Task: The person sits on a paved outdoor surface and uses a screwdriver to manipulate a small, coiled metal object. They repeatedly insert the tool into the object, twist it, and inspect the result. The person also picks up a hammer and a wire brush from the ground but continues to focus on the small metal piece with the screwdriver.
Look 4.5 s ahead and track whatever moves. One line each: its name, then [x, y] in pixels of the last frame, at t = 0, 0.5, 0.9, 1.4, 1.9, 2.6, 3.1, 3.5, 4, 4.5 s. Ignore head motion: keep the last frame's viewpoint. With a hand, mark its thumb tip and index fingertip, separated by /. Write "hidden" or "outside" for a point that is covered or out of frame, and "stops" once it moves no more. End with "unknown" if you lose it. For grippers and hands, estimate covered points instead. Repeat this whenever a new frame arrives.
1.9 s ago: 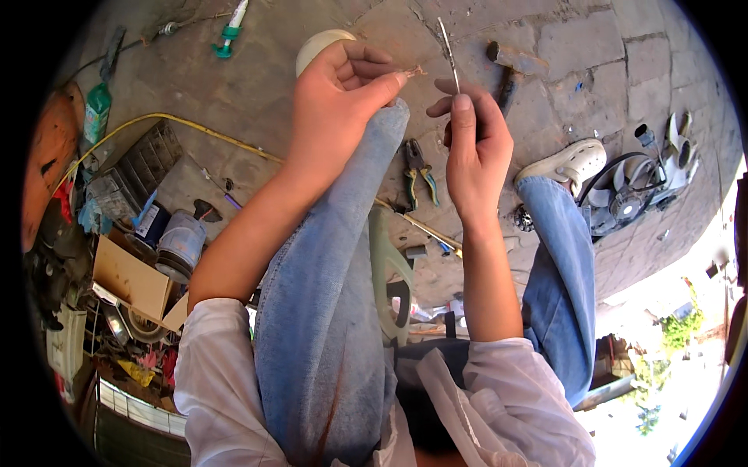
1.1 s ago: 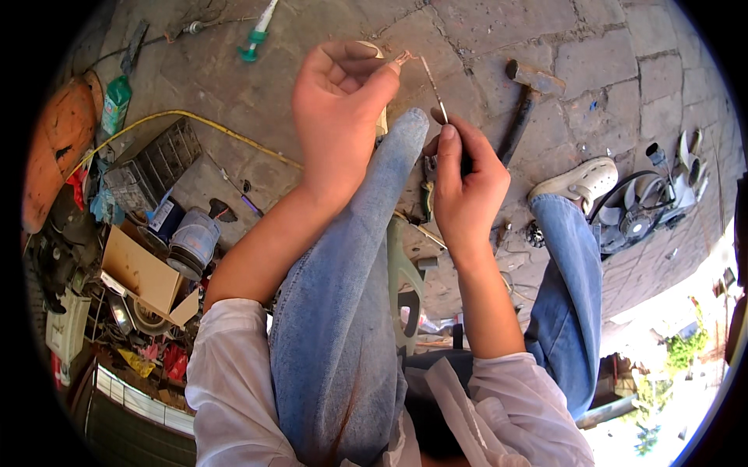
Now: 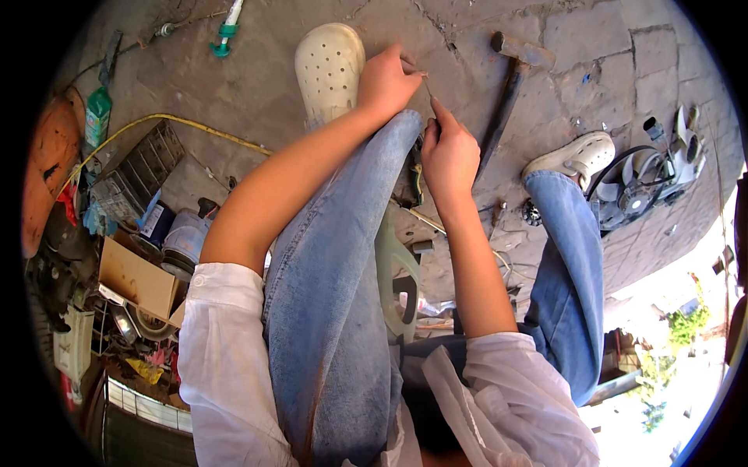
green-handled screwdriver: [432, 100] [430, 99] [435, 114] [440, 113] [434, 103] [429, 89] [436, 108] [442, 93] [492, 79] [509, 84]
small copper wire coil: [421, 74] [421, 73] [421, 72] [420, 72] [419, 72] [422, 71] [421, 71] [421, 69] [453, 82] [478, 102]
left hand: [417, 73]/[407, 63] [422, 74]/[407, 65] [419, 73]/[404, 63] [422, 73]/[406, 65] [419, 73]/[406, 66] [417, 68]/[411, 61] [419, 69]/[409, 61] [421, 70]/[410, 59] [436, 89]/[427, 64] [456, 113]/[448, 74]
right hand: [435, 122]/[437, 102] [433, 120]/[434, 100] [445, 109]/[433, 98] [437, 113]/[445, 103] [436, 115]/[438, 100] [432, 108]/[434, 94] [447, 130]/[444, 108] [443, 110]/[449, 98] [470, 82]/[463, 84] [505, 100]/[481, 99]

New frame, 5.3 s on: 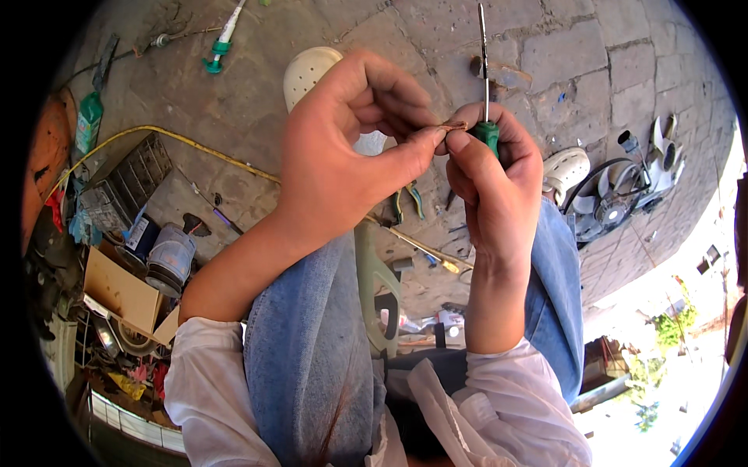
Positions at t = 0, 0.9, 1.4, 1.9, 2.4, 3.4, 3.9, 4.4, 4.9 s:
green-handled screwdriver: [486, 112] [485, 114] [484, 111] [471, 105] [438, 129] [428, 121] stops
small copper wire coil: [451, 126] [448, 124] [446, 118] [437, 102] [414, 87] stops
left hand: [429, 140]/[419, 94] [431, 135]/[418, 94] [420, 115]/[411, 81] [417, 99]/[402, 77] [413, 83]/[412, 75] [409, 84]/[402, 74] stops
right hand: [453, 135]/[454, 130] [465, 124]/[453, 124] [462, 124]/[452, 118] [464, 116]/[456, 119] [440, 135]/[445, 129] [433, 123]/[433, 124] [432, 122]/[430, 124] [430, 115]/[424, 111] [434, 117]/[430, 115]

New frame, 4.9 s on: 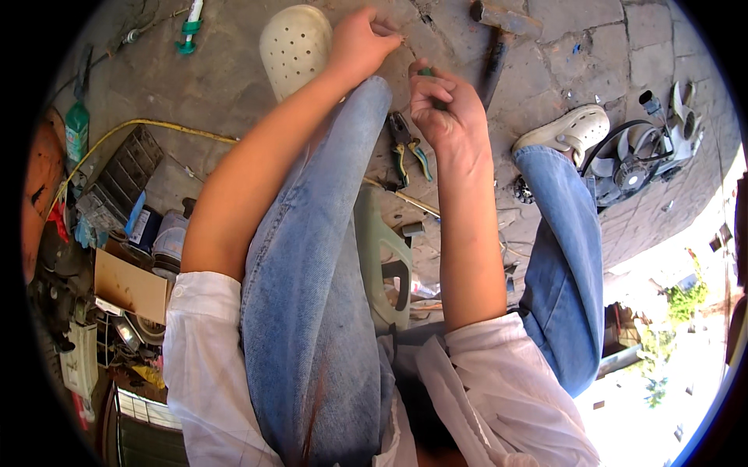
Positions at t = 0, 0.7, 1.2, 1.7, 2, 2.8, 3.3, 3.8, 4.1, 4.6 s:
green-handled screwdriver: [422, 68] [488, 56] [502, 52] [567, 69] [542, 51] [511, 41] [573, 96] [602, 311] [557, 271] [554, 265]
small copper wire coil: [403, 39] [441, 48] [447, 53] [457, 65] [455, 63] [431, 48] hidden hidden hidden hidden
left hand: [399, 36]/[390, 29] [419, 45]/[416, 24] [422, 54]/[416, 22] [425, 57]/[420, 27] [421, 62]/[411, 13] [407, 50]/[395, 24] [424, 81]/[419, 45] [333, 63]/[331, 59] [307, 50]/[307, 49] [297, 50]/[298, 49]
right hand: [433, 68]/[428, 67] [453, 63]/[451, 57] [458, 72]/[464, 61] [471, 79]/[487, 60] [463, 79]/[477, 53] [492, 65]/[472, 58] [562, 125]/[566, 124] [602, 297]/[596, 297] [564, 267]/[561, 269] [564, 255]/[559, 256]

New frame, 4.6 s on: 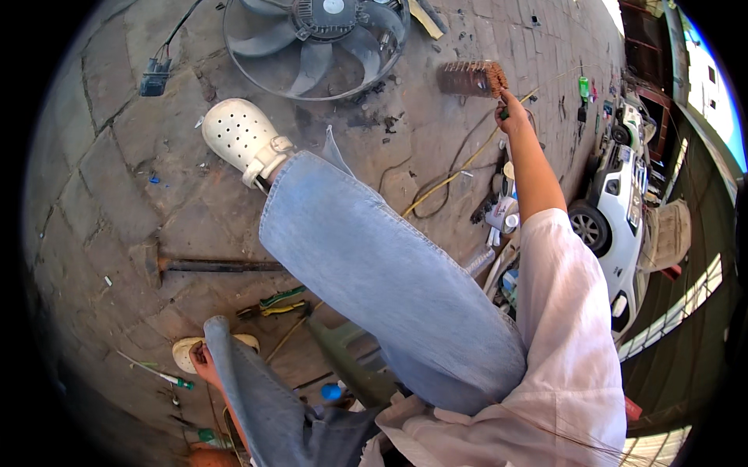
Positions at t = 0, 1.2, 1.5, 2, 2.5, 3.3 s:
green-handled screwdriver: [508, 110] [212, 283] [225, 315] stops
rusty hammer with dark handle: [205, 265] [205, 265] [192, 256] [214, 228] [193, 258] [148, 278]
left hand: [201, 345]/[201, 343] [219, 348]/[213, 347] [198, 333]/[194, 331] [145, 299]/[139, 299] [144, 298]/[138, 301] [190, 329]/[197, 334]
right hand: [501, 88]/[501, 96] [233, 280]/[222, 283] [221, 285]/[211, 282] [231, 253]/[226, 233] [192, 275]/[213, 273] [152, 303]/[181, 305]

